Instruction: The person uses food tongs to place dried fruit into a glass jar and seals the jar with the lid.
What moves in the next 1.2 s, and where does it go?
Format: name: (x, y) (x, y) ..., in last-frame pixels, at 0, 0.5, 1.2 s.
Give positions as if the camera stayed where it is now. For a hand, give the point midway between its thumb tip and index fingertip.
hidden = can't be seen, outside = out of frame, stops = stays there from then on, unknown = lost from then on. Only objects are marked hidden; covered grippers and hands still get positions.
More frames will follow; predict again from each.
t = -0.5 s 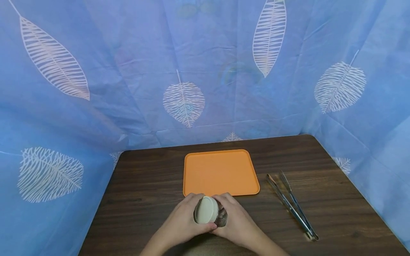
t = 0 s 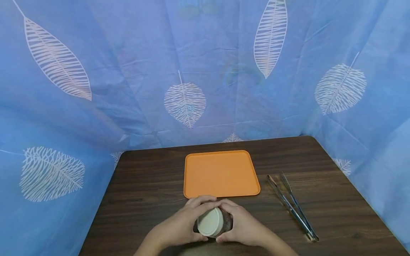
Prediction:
cream round jar lid: (210, 221) (212, 214) (218, 218)

